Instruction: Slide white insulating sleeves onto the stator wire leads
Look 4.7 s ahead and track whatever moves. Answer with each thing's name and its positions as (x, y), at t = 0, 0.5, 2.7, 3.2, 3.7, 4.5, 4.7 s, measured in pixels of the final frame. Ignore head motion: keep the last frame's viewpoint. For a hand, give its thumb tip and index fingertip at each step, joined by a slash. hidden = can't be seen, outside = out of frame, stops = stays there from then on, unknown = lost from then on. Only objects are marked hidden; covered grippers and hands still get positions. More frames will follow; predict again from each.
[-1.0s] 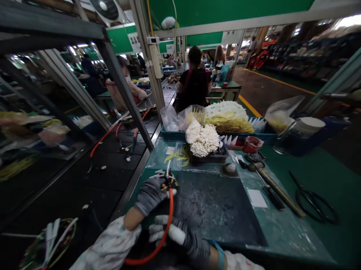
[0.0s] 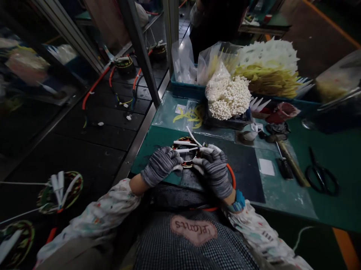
stator with orange cable and white-sleeved leads: (186, 152) (189, 154) (188, 156) (188, 156) (192, 157) (189, 157) (186, 156)
yellow insulating strip: hidden hidden hidden (184, 113) (222, 141) (211, 152) (215, 150)
left hand: (182, 164)/(180, 160) (204, 148)/(204, 139) (184, 109)/(180, 109) (186, 116)/(189, 110) (208, 150)/(216, 146) (197, 145)/(192, 137) (186, 157)/(183, 134)
right hand: (195, 162)/(194, 160) (220, 163)/(218, 156) (217, 149)/(209, 147) (215, 142)/(210, 139) (218, 141)/(210, 139) (207, 161)/(207, 152) (219, 146)/(205, 146)

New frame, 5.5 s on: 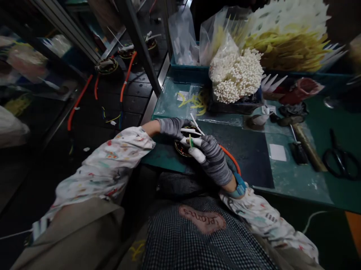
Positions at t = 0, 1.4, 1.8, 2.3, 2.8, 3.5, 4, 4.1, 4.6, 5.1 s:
stator with orange cable and white-sleeved leads: (188, 141) (184, 151) (189, 151) (195, 151) (197, 149) (206, 146) (188, 139) stops
left hand: (185, 143)/(198, 128) (182, 161)/(175, 138) (185, 167)/(176, 139) (191, 168)/(187, 141) (201, 164)/(191, 136) (202, 157)/(203, 129) (185, 143)/(186, 128) (183, 145)/(188, 141) (194, 151)/(193, 146) (195, 153)/(194, 143)
right hand: (188, 148)/(183, 141) (178, 163)/(176, 161) (196, 164)/(190, 159) (193, 165)/(200, 139) (201, 159)/(203, 140) (204, 152)/(209, 135) (195, 139)/(191, 140) (202, 133)/(195, 131) (246, 94)/(251, 91) (257, 93)/(263, 92)

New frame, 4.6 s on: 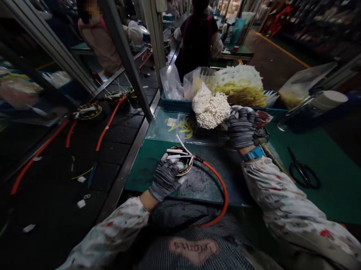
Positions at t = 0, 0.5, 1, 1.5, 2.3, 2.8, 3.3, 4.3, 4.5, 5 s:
thin white tie: hidden (237, 115) (239, 119) (215, 163) (183, 161) (183, 165) (187, 175) hidden hidden hidden
left hand: (185, 173)/(184, 168) (185, 175)/(184, 165) (185, 176)/(183, 168) (185, 176)/(184, 172) (186, 174)/(183, 169) (187, 173)/(183, 169) (188, 174)/(181, 171) (177, 179)/(176, 173) (173, 182)/(176, 177) (186, 178)/(182, 172)
right hand: (223, 122)/(226, 120) (229, 123)/(233, 122) (229, 126)/(234, 119) (223, 147)/(228, 151) (184, 164)/(185, 165) (183, 160)/(182, 163) (186, 172)/(184, 171) (182, 159)/(176, 154) (181, 160)/(175, 153) (198, 121)/(198, 118)

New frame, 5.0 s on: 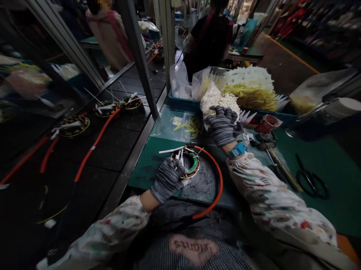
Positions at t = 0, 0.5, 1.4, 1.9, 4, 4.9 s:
stator with orange cable and white-sleeved leads: (186, 163) (187, 163) (186, 164) (185, 163) (187, 160) (187, 177)
thin white tie: hidden (210, 173) (195, 181) (194, 175) hidden hidden
small white glue bottle: (245, 141) (245, 141) (245, 141) (245, 141) (244, 153) (204, 191)
left hand: (190, 178)/(187, 172) (190, 179)/(186, 171) (191, 177)/(186, 172) (193, 177)/(185, 170) (185, 153)/(183, 148) (182, 184)/(186, 174)
right hand: (206, 122)/(206, 118) (225, 150)/(228, 147) (186, 167)/(186, 166) (189, 169)/(188, 169) (239, 150)/(241, 151) (196, 192)/(192, 187)

